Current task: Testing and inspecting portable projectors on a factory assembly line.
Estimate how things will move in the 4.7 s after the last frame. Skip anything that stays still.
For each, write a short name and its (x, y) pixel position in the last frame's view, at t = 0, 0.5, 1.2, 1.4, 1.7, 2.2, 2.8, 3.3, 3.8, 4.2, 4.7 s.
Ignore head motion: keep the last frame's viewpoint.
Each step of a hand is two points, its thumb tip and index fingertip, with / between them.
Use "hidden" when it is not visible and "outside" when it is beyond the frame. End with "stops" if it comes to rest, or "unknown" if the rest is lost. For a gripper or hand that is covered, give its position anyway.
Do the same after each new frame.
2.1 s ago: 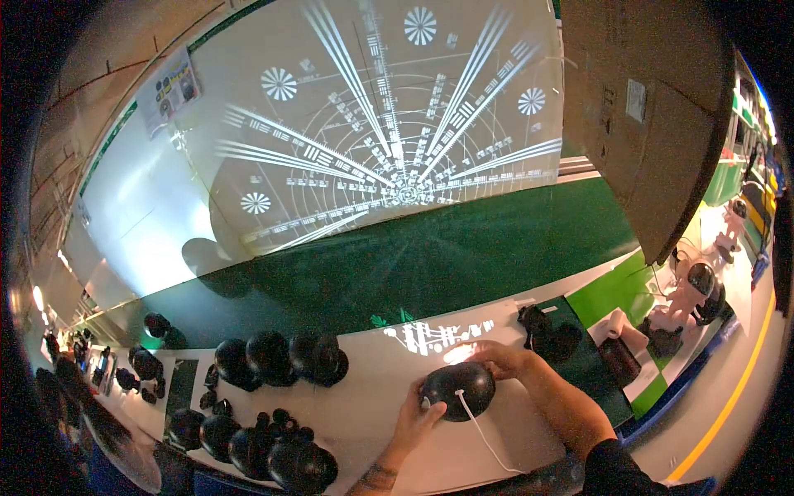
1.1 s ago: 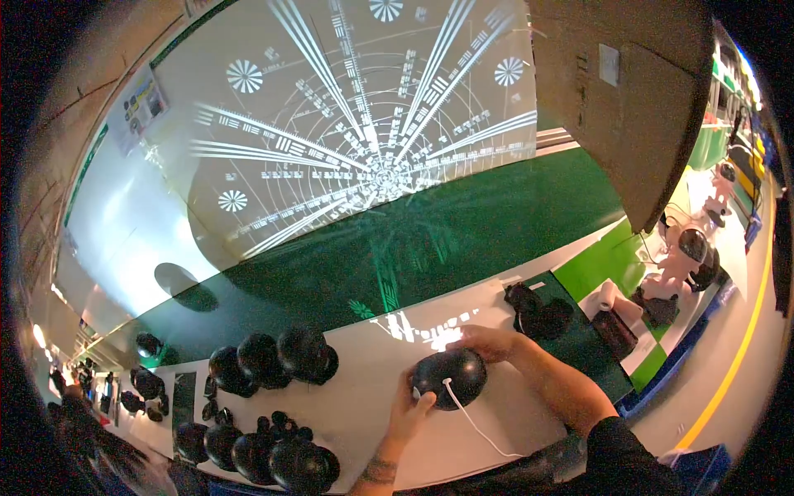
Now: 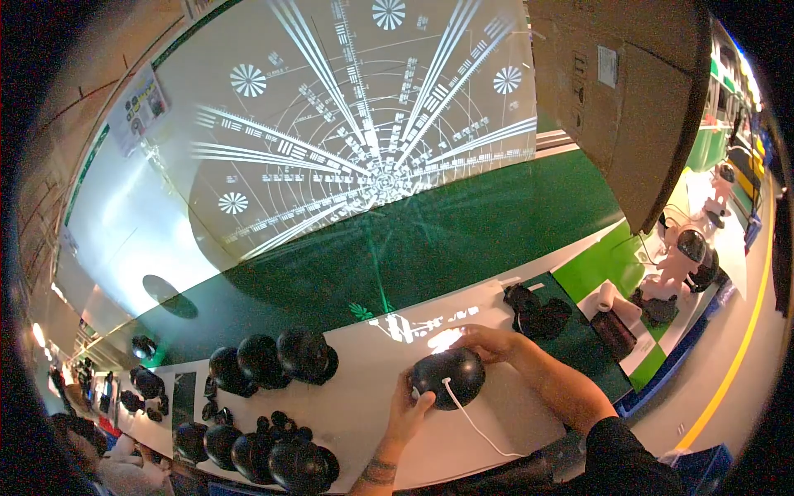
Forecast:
left hand: (432, 393)/(423, 368) (436, 393)/(425, 365) (409, 382)/(401, 361) (427, 389)/(414, 363) (443, 397)/(419, 362) (449, 395)/(424, 361) (454, 395)/(429, 360) (451, 394)/(429, 360) (448, 394)/(429, 362) (450, 391)/(435, 367) (450, 391)/(434, 367)
right hand: (456, 347)/(444, 352) (454, 342)/(442, 339) (496, 338)/(496, 331) (488, 346)/(485, 333) (473, 339)/(460, 337) (453, 352)/(443, 349) (455, 347)/(447, 349) (454, 350)/(445, 351) stops

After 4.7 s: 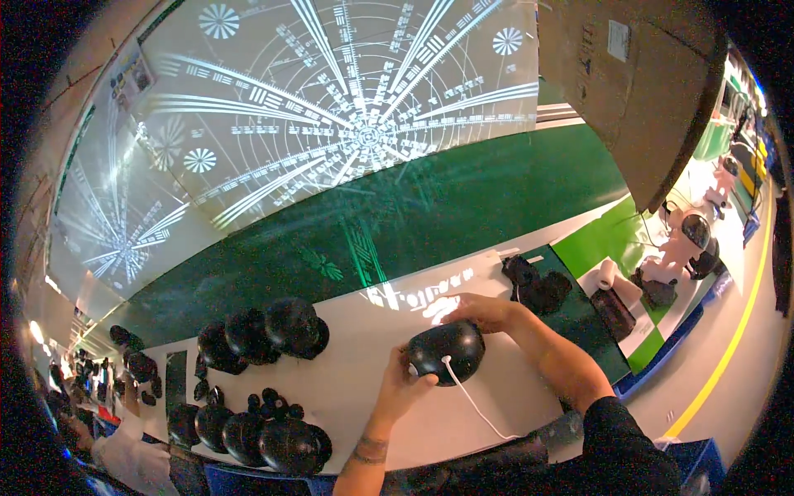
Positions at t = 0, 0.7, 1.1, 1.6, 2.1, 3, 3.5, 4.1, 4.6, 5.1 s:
right hand: (450, 328)/(436, 322) (446, 317)/(432, 313) (441, 318)/(426, 313) (438, 319)/(420, 312) (436, 321)/(423, 316) (431, 327)/(417, 321) (434, 321)/(422, 314) (438, 325)/(426, 324) (444, 321)/(433, 324) (445, 322)/(429, 316)

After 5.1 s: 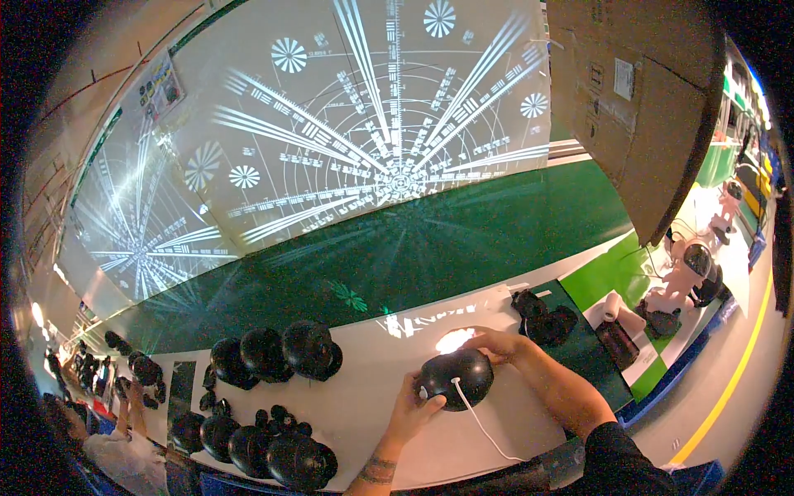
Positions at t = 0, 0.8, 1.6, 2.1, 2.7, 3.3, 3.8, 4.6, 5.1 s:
left hand: (444, 397)/(431, 374) (445, 396)/(430, 375) (458, 393)/(439, 367) (460, 393)/(441, 364) (458, 394)/(442, 363) (457, 392)/(439, 365) (456, 395)/(441, 365) (447, 396)/(434, 370) (430, 386)/(422, 363)
right hand: (462, 351)/(447, 345) (455, 346)/(444, 346) (474, 341)/(462, 342) (471, 342)/(458, 338) (472, 345)/(458, 341) (471, 343)/(454, 339) (471, 346)/(456, 346) (462, 347)/(449, 348) (476, 320)/(472, 311)

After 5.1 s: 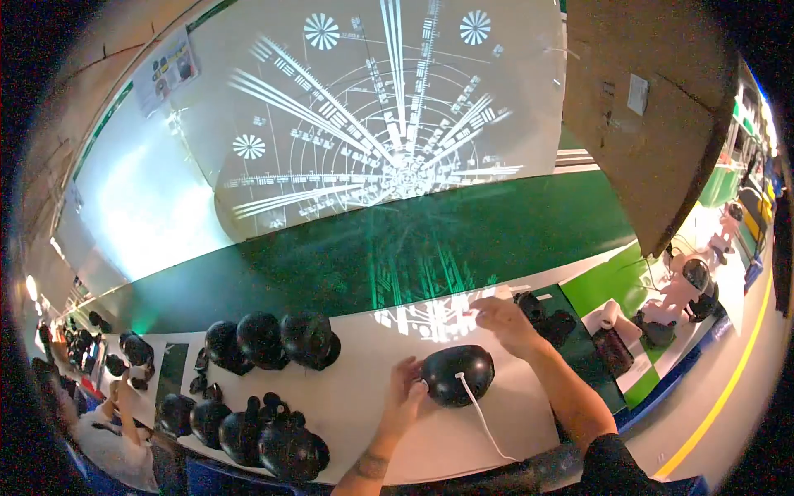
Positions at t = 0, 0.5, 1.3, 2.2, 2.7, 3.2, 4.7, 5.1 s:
black rounded projector with white cable: (457, 376) (457, 376) (458, 376) (452, 376) (454, 372) (458, 384) (447, 349) (445, 350)
left hand: (426, 384)/(418, 359) (416, 379)/(408, 359) (451, 410)/(420, 362) (440, 399)/(413, 358) (440, 397)/(420, 366) (449, 410)/(417, 364) (440, 374)/(417, 338) (438, 374)/(414, 341)
right hand: (477, 320)/(472, 311) (501, 346)/(500, 333) (489, 397)/(480, 345) (480, 396)/(479, 342) (483, 398)/(482, 348) (485, 406)/(481, 347) (476, 354)/(459, 321) (470, 357)/(457, 321)

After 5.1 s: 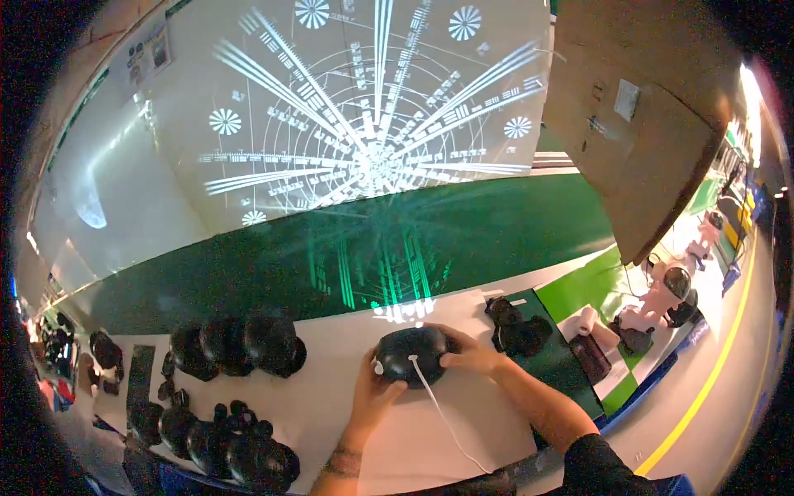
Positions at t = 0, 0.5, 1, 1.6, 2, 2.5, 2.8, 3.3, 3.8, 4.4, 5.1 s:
black rounded projector with white cable: (412, 357) (412, 356) (412, 358) (417, 357) (425, 354) (425, 355) (424, 354) (423, 354) (425, 353) (428, 351) (421, 351)
left hand: (405, 382)/(380, 346) (405, 382)/(379, 347) (406, 383)/(379, 347) (412, 381)/(385, 346) (419, 377)/(393, 345) stops
right hand: (438, 364)/(425, 326) (437, 366)/(424, 325) (439, 365)/(424, 325) (446, 364)/(430, 323) (452, 337)/(434, 321) (430, 321)/(416, 320) (430, 320)/(416, 319) (428, 319)/(416, 319) (427, 324)/(418, 324) (428, 318)/(417, 319) (425, 325)/(415, 327)

